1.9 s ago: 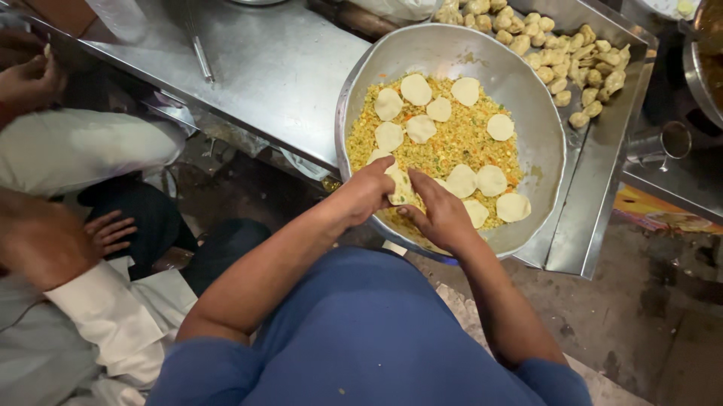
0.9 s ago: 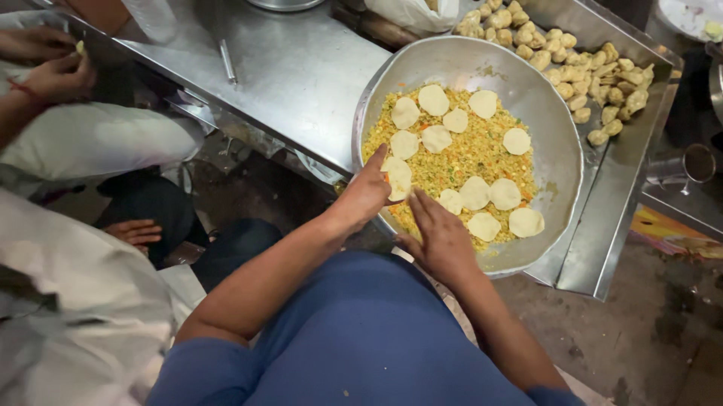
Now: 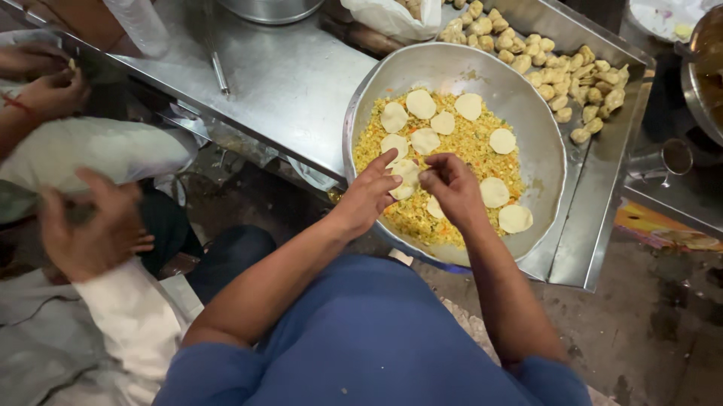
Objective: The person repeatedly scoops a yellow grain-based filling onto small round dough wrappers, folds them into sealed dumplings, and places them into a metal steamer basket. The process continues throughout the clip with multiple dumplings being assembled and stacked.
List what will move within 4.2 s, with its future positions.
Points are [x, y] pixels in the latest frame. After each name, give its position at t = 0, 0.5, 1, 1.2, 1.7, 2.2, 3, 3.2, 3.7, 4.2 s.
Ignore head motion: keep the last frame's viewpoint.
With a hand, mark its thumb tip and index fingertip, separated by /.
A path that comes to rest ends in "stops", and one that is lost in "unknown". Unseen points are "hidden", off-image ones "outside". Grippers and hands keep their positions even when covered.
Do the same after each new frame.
round dough wrapper: [404, 179] [408, 179] [397, 181] [393, 164] [394, 163] [394, 164] [394, 162] [396, 161] [398, 162] [402, 153]
left hand: [397, 180]/[399, 151] [407, 174]/[416, 174] [401, 163]/[409, 168] [385, 152]/[388, 151] [392, 160]/[401, 148] [395, 160]/[404, 147] [397, 160]/[407, 145] [396, 160]/[405, 146] [398, 162]/[408, 147] [410, 157]/[413, 143]
right hand: [423, 177]/[426, 165] [423, 176]/[412, 163] [394, 209]/[407, 162] [396, 235]/[402, 202] [403, 217]/[389, 207] [439, 227]/[429, 219] [408, 211]/[396, 197] [406, 229]/[397, 222] [412, 231]/[401, 211] [405, 229]/[400, 212]

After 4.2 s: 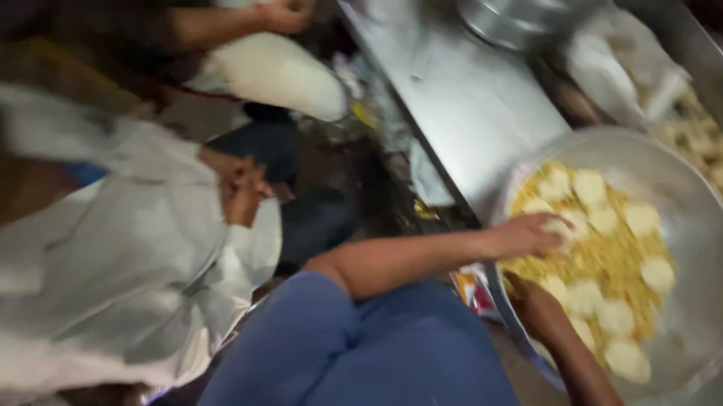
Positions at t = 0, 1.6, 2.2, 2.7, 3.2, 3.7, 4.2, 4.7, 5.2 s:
round dough wrapper: [557, 231] [537, 238] [546, 270] [547, 279] [542, 269] [551, 262] [550, 266] [543, 253] [550, 264]
left hand: [566, 240]/[572, 228] [538, 210]/[553, 220] [551, 245]/[560, 259] [561, 258]/[562, 267] [555, 254]/[558, 257] [559, 260]/[561, 246] [562, 266]/[566, 254] [554, 247]/[550, 235] [557, 254]/[558, 249]
right hand: [507, 300]/[509, 281] [555, 299]/[556, 291] [557, 283]/[569, 268] [564, 280]/[570, 275] [564, 293]/[568, 285] [533, 312]/[536, 308] [559, 306]/[565, 292] [532, 300]/[532, 290] [554, 291]/[565, 274]

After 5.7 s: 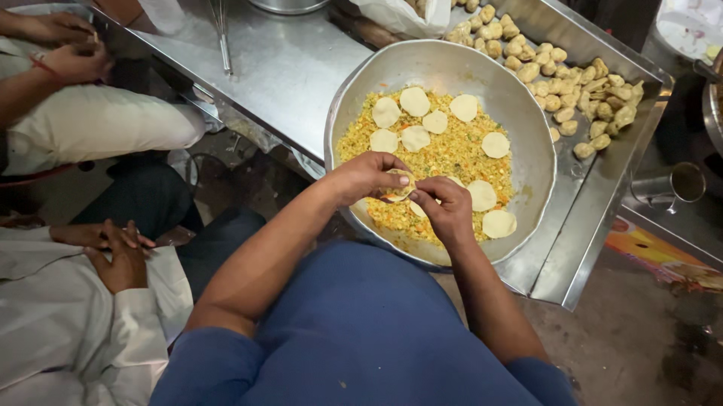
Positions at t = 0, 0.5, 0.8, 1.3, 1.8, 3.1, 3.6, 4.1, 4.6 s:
round dough wrapper: [396, 185] [403, 180] [402, 182] [406, 185] [404, 185] [408, 188] [412, 182] [412, 186] [415, 179]
left hand: [406, 180]/[408, 176] [400, 165]/[404, 169] [409, 179]/[410, 173] [412, 179]/[416, 177] [408, 179]/[413, 177] [409, 184]/[417, 180] [406, 174]/[415, 171] [410, 181]/[418, 178] [412, 172]/[422, 171]

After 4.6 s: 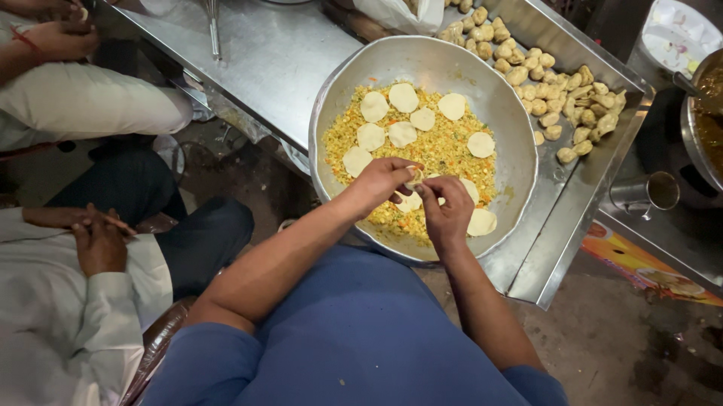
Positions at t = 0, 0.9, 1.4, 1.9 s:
round dough wrapper: [413, 177] [409, 183] [409, 182] [404, 191]

